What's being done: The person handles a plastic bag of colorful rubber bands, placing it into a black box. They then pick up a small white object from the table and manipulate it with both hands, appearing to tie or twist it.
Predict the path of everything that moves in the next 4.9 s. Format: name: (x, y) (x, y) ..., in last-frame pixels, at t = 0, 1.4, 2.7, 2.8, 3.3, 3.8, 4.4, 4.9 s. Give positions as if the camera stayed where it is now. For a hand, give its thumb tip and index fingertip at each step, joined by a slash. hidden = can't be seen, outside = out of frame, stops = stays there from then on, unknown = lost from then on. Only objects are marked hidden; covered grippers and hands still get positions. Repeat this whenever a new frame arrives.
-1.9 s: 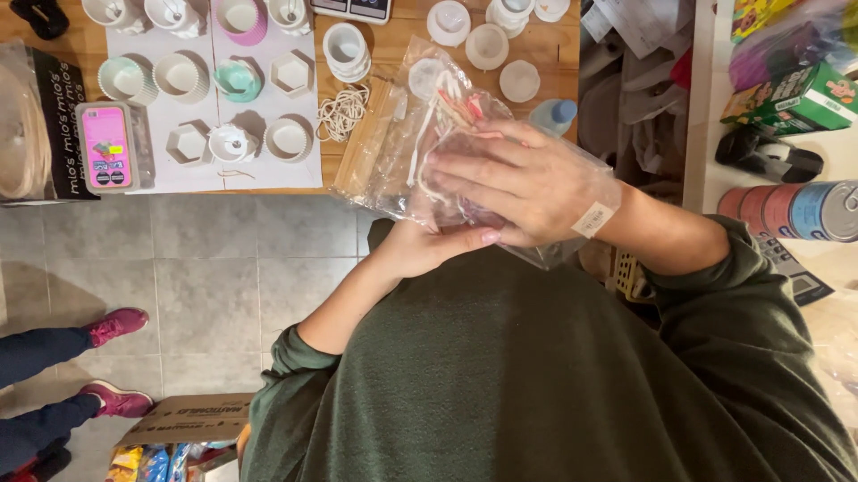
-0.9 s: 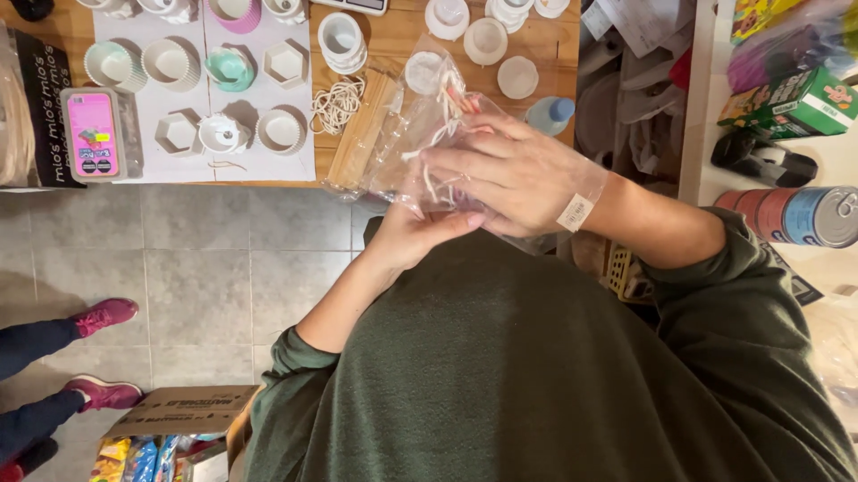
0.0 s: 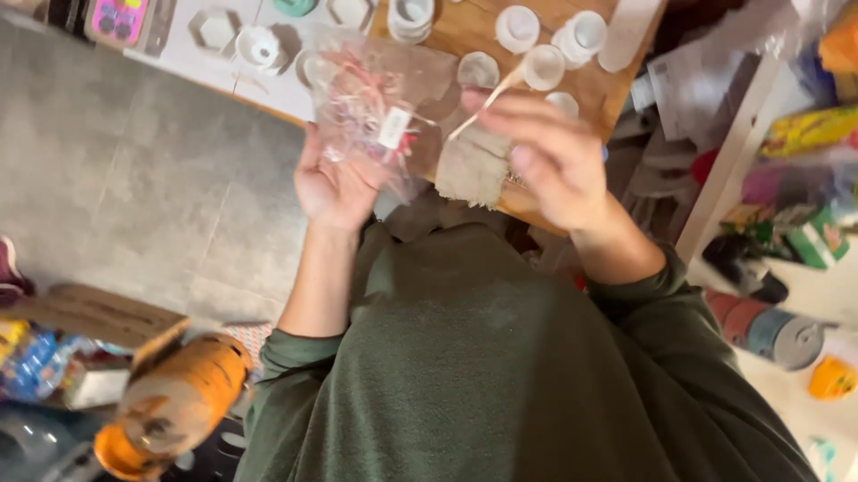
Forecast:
clear plastic bag of colorful bands: (375, 114) (170, 83) (421, 140) (413, 142) (386, 130) (391, 129) (389, 122) (357, 96)
left hand: (314, 125)/(349, 90) (48, 83)/(122, 54) (326, 136)/(378, 106) (313, 139)/(366, 108) (296, 134)/(350, 114) (300, 121)/(361, 111) (301, 117)/(363, 105) (275, 87)/(330, 73)
right hand: (509, 154)/(478, 122) (388, 117)/(380, 108) (434, 226)/(410, 202) (434, 204)/(417, 187) (378, 180)/(388, 133) (392, 151)/(382, 128) (382, 151)/(375, 135) (445, 151)/(452, 147)

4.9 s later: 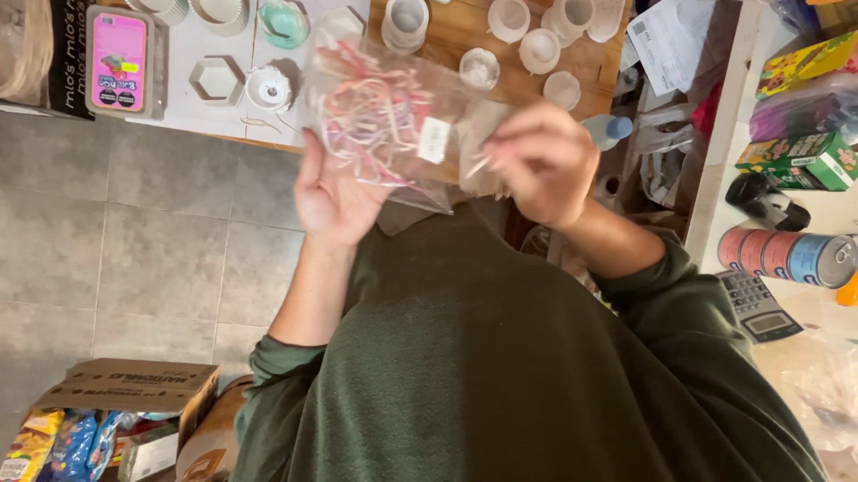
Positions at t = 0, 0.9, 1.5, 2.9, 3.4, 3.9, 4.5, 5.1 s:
clear plastic bag of colorful bands: (381, 118) (227, 206) (382, 154) (271, 153) (294, 96) (243, 121) (339, 127) (398, 171)
left hand: (300, 121)/(353, 100) (165, 252)/(180, 182) (280, 170)/(332, 132) (198, 192)/(232, 148) (222, 115)/(253, 70) (174, 145)/(206, 103) (255, 170)/(295, 123) (312, 208)/(354, 162)
right hand: (484, 159)/(488, 153) (392, 145)/(394, 133) (437, 218)/(405, 214) (458, 146)/(453, 146) (484, 72)/(484, 54) (377, 159)/(380, 157) (461, 154)/(463, 142) (454, 226)/(444, 217)

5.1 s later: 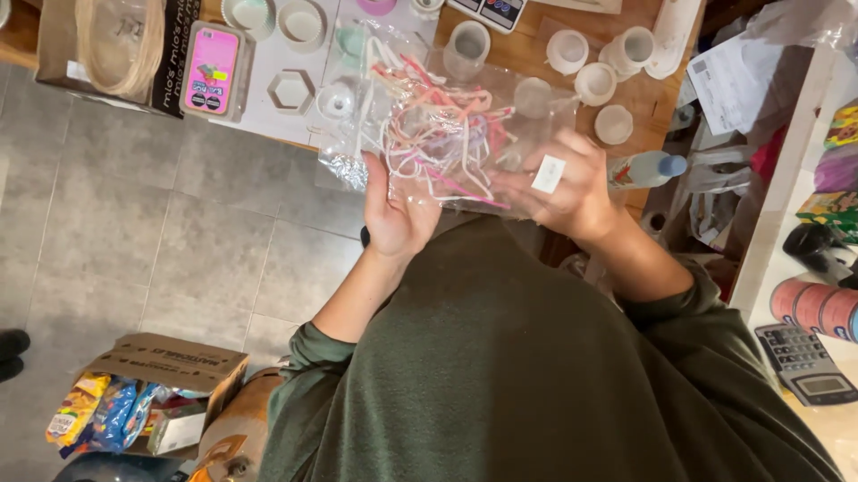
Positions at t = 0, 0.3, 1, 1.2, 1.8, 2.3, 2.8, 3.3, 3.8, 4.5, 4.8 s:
clear plastic bag of colorful bands: (449, 130) (433, 145) (420, 164) (426, 160) (450, 173) (459, 178) stops
left hand: (363, 158)/(408, 117) (350, 169)/(397, 129) (335, 171)/(398, 137) (344, 173)/(400, 136) (362, 184)/(421, 148) (371, 186)/(434, 160) (367, 185)/(430, 154) (369, 183)/(433, 149) (374, 188)/(432, 154) stops
right hand: (499, 186)/(490, 177) (481, 186)/(464, 163) (458, 210)/(431, 190) (465, 201)/(433, 181) (481, 230)/(472, 201) (490, 244)/(467, 224) (497, 228)/(478, 196) (484, 228)/(482, 173) (490, 246)/(478, 217) (491, 249)/(475, 213) (486, 239)/(475, 196)

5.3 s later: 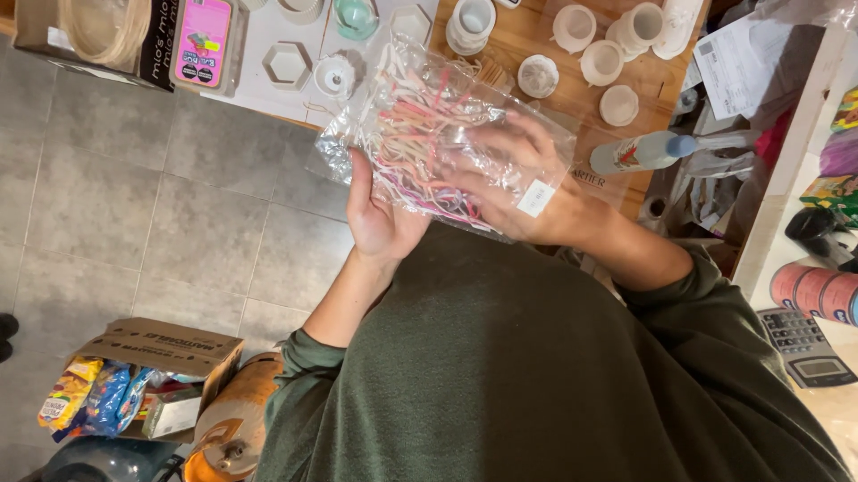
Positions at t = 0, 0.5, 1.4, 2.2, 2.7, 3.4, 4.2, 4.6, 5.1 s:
clear plastic bag of colorful bands: (442, 139) (440, 133) (414, 124) (314, 99) (278, 103) (273, 117) outside outside outside
left hand: (352, 151)/(411, 118) (354, 152)/(411, 114) (333, 132)/(380, 104) (254, 128)/(287, 84) (216, 131)/(246, 94) (245, 154)/(271, 119) (35, 250)/(109, 213) outside outside
right hand: (476, 200)/(451, 169) (465, 199)/(458, 160) (429, 147)/(431, 130) (513, 72)/(504, 86) (428, 112)/(432, 112) (303, 168)/(317, 159) outside outside outside

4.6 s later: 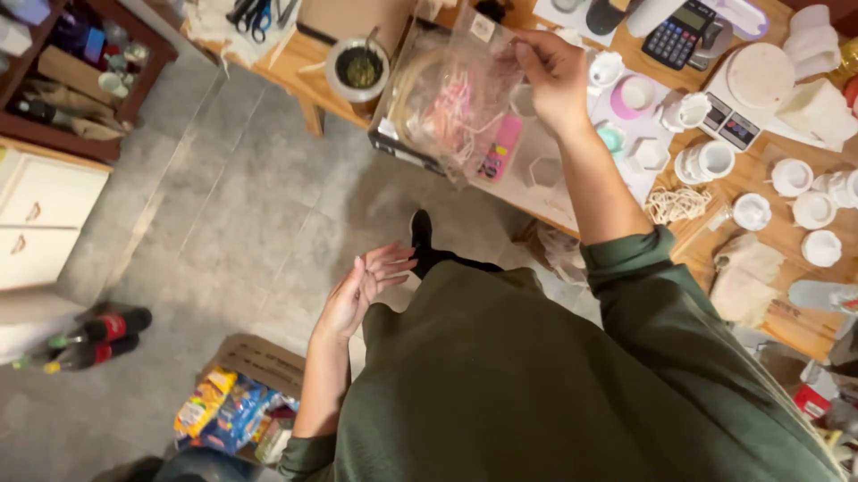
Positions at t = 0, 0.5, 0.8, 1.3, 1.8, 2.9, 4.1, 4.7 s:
clear plastic bag of colorful bands: (459, 100) (441, 76) (506, 91) stops
white-rimmed mate cup with straw: (358, 70) (358, 70) (358, 70) (358, 70) (358, 70) (454, 94) (373, 27) (373, 16)
black mio's box lid with brown interior: (351, 16) (351, 16) (351, 16) (351, 16) (351, 16) (445, 17) outside outside
left hand: (358, 257)/(399, 245) (276, 107)/(326, 100) (307, 25)/(357, 45) (392, 20)/(419, 35) (454, 96)/(474, 103) (392, 36)/(386, 36) outside outside
right hand: (521, 50)/(513, 38) (492, 59)/(499, 41) (525, 111)/(535, 98) (536, 170)/(555, 156) (535, 137)/(566, 134) (423, 137)/(493, 80) (365, 77)/outside (377, 65)/outside

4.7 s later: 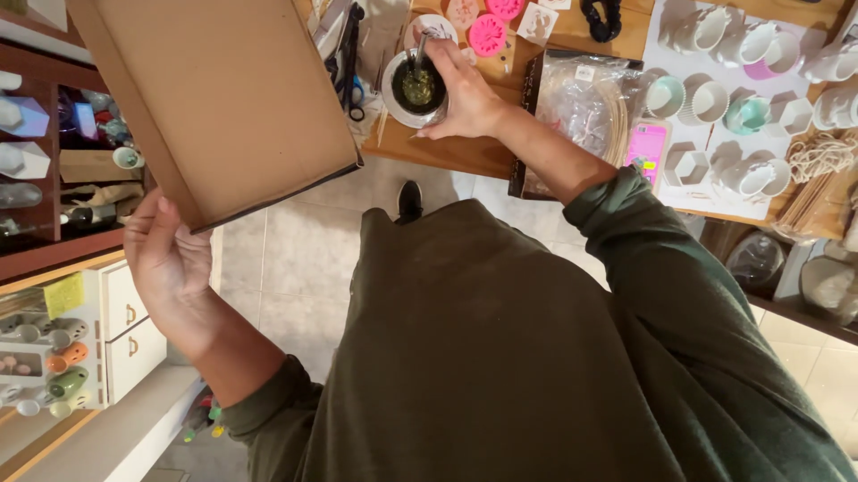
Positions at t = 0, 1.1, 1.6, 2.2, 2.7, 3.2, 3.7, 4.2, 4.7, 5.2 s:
white-rimmed mate cup with straw: (416, 88) (448, 81) stops
black mio's box lid with brown interior: (221, 94) (771, 158) (670, 116) (618, 123) (652, 113) (639, 114) stops
clear rectangular plastic tub: (645, 154) (645, 154) (645, 154) (645, 154) (645, 154) (643, 148) (632, 136) (592, 132) (576, 142) (580, 147)
tub lid with pink label: (646, 151) (646, 151) (646, 151) (646, 151) (646, 151) (644, 146) (634, 133) (593, 130) (575, 140) (580, 145)
left hand: (166, 206)/(174, 180) (587, 142)/(583, 111) (516, 121)/(508, 124) (517, 160)/(496, 152) (517, 149)/(500, 150) (522, 149)/(506, 127) (523, 150)/(509, 128) (544, 178)/(568, 106) (563, 190)/(569, 95) (561, 189)/(573, 99)
right hand: (426, 131)/(425, 41) (729, 226)/(736, 233) (569, 197)/(568, 184) (645, 185)/(650, 188) (580, 170)/(611, 140) (608, 183)/(666, 156) (605, 187)/(667, 144) (583, 170)/(627, 131) (589, 128)/(596, 92) (585, 132)/(597, 93)

